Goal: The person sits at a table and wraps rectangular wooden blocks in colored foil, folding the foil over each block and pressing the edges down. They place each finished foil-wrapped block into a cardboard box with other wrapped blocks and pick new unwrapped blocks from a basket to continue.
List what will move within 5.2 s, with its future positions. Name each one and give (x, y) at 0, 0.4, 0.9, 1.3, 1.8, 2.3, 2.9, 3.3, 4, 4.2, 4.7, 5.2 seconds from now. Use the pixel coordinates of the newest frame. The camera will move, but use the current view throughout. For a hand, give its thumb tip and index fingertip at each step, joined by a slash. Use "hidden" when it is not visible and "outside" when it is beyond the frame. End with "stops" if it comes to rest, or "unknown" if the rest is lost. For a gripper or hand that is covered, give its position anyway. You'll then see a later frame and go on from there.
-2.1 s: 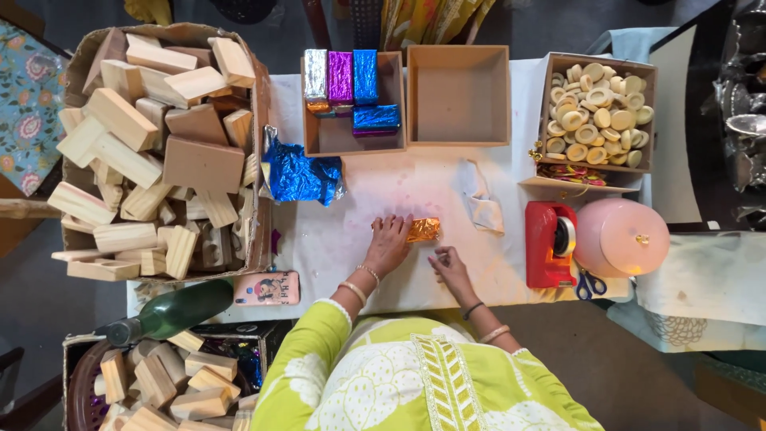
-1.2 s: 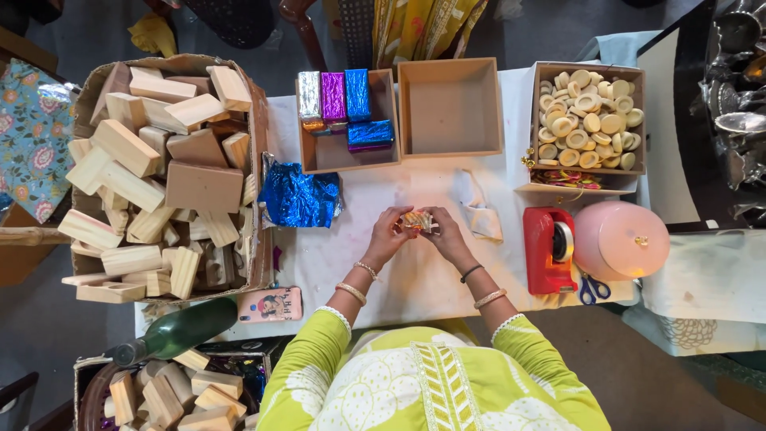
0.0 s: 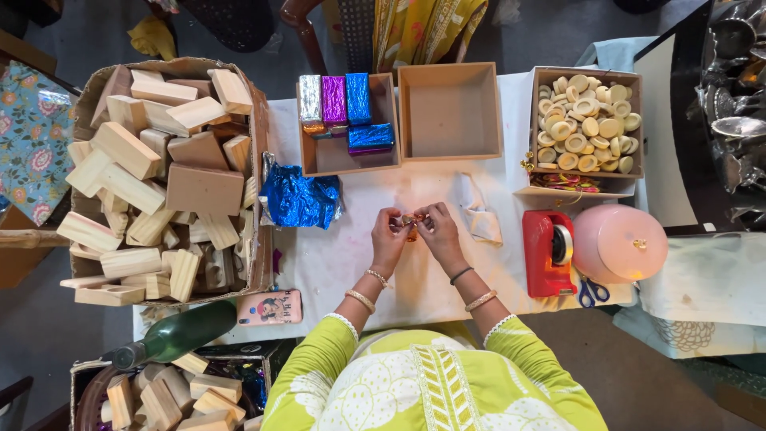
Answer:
right hand: (418, 223)/(417, 214) (415, 220)/(416, 214) (417, 219)/(419, 217) (418, 220)/(420, 217) (417, 220)/(419, 215) (417, 222)/(419, 218) (417, 222)/(417, 216) (428, 240)/(417, 221) (422, 244)/(419, 221) (425, 249)/(419, 225) (526, 267)/(532, 251) (569, 280)/(570, 277)

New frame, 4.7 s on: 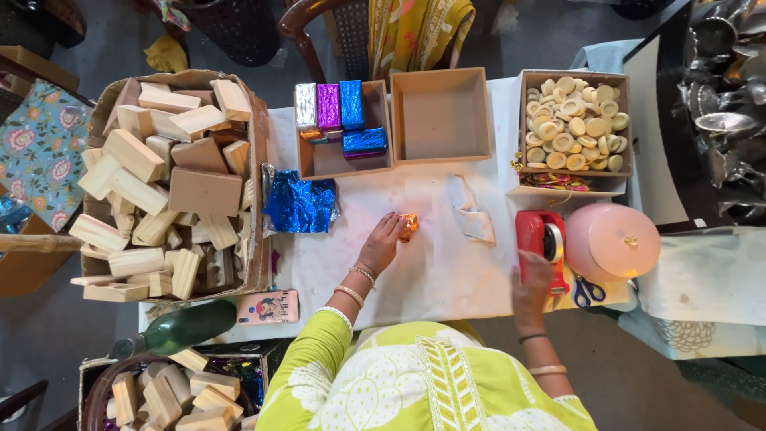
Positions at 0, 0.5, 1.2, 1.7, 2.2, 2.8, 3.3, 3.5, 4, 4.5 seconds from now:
right hand: (516, 268)/(521, 252) (562, 282)/(562, 279) (561, 288)/(571, 284) (556, 289)/(560, 289) (509, 300)/(512, 299) (412, 216)/(418, 213) (407, 217)/(412, 214) (408, 220)/(411, 216) (410, 218)/(416, 213) (414, 219)/(425, 212)

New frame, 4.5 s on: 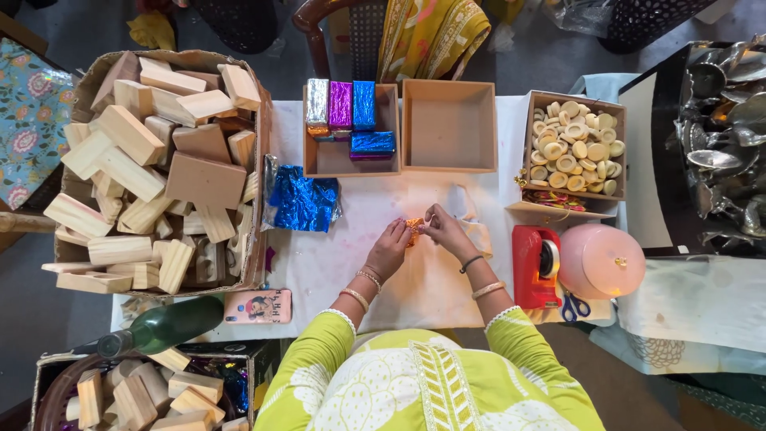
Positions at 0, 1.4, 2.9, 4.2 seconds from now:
right hand: (419, 226)/(430, 220) (500, 271)/(507, 270) (545, 296)/(549, 296) (414, 220)/(418, 217)

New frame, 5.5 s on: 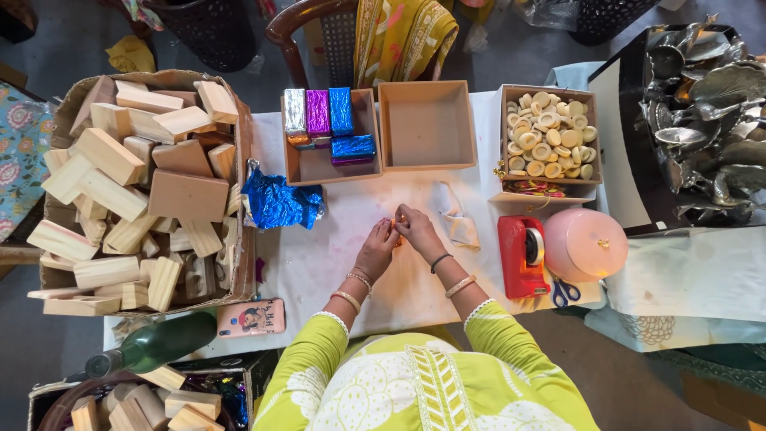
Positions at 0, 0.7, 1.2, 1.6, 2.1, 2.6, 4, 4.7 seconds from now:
left hand: (390, 240)/(396, 228) (391, 241)/(396, 228) (401, 236)/(405, 212) (388, 226)/(380, 214) (401, 244)/(396, 222) (404, 240)/(401, 222) (410, 241)/(402, 222) (400, 230)/(401, 223)
right hand: (396, 223)/(400, 217) (400, 230)/(408, 217) (405, 230)/(416, 218) (417, 245)/(431, 224) (408, 239)/(405, 218) (402, 234)/(405, 223) (417, 220)/(416, 211) (411, 231)/(413, 219)

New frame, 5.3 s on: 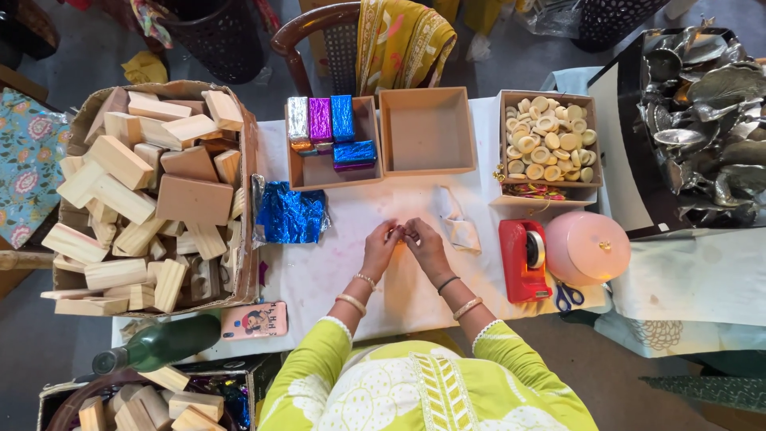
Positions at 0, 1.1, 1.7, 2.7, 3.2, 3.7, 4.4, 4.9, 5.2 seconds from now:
left hand: (400, 229)/(396, 222) (396, 237)/(395, 232) (395, 248)/(401, 232) (405, 240)/(403, 234) (395, 244)/(393, 234) (389, 245)/(399, 233) (388, 244)/(396, 231) stops
right hand: (404, 237)/(409, 226) (402, 234)/(403, 222) (404, 230)/(408, 216) (409, 235)/(406, 231) (407, 245)/(405, 236) (410, 243)/(405, 236) (522, 275)/(523, 265) (546, 283)/(550, 280) (545, 279)/(549, 277)

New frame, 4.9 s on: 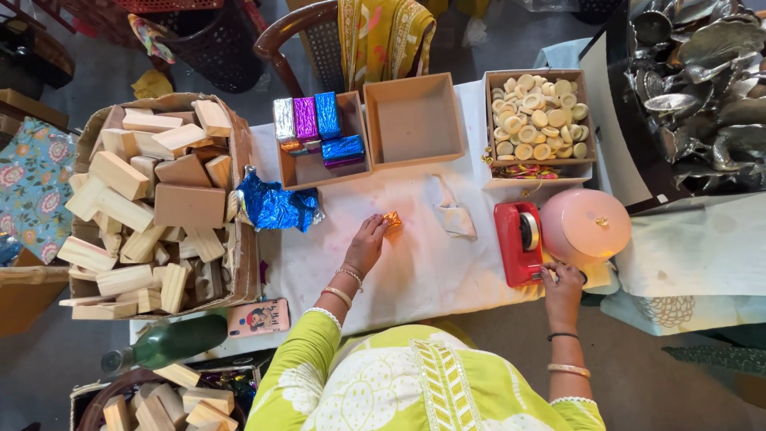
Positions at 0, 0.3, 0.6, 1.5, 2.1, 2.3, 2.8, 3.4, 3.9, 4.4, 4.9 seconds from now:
orange foil-wrapped block: (390, 221) (390, 222) (392, 223) (391, 224) (394, 225) (395, 227) (395, 227) (392, 227) (395, 228) (400, 241) (396, 250)
left hand: (379, 236)/(387, 221) (377, 234)/(386, 220) (380, 234)/(386, 222) (381, 236)/(386, 223) (382, 241)/(389, 226) (384, 241)/(389, 227) (383, 245)/(389, 228) (383, 245)/(389, 229) (382, 244)/(389, 229) (392, 251)/(389, 236) (394, 254)/(392, 245)
right hand: (541, 270)/(545, 266) (541, 266)/(545, 263) (544, 264)/(548, 264) (535, 279)/(541, 280) (514, 296)/(520, 293) (467, 283)/(471, 280) (401, 230)/(406, 226) (392, 229)/(400, 221) (400, 231)/(405, 221) (415, 228)/(413, 227) (411, 256)/(410, 242)

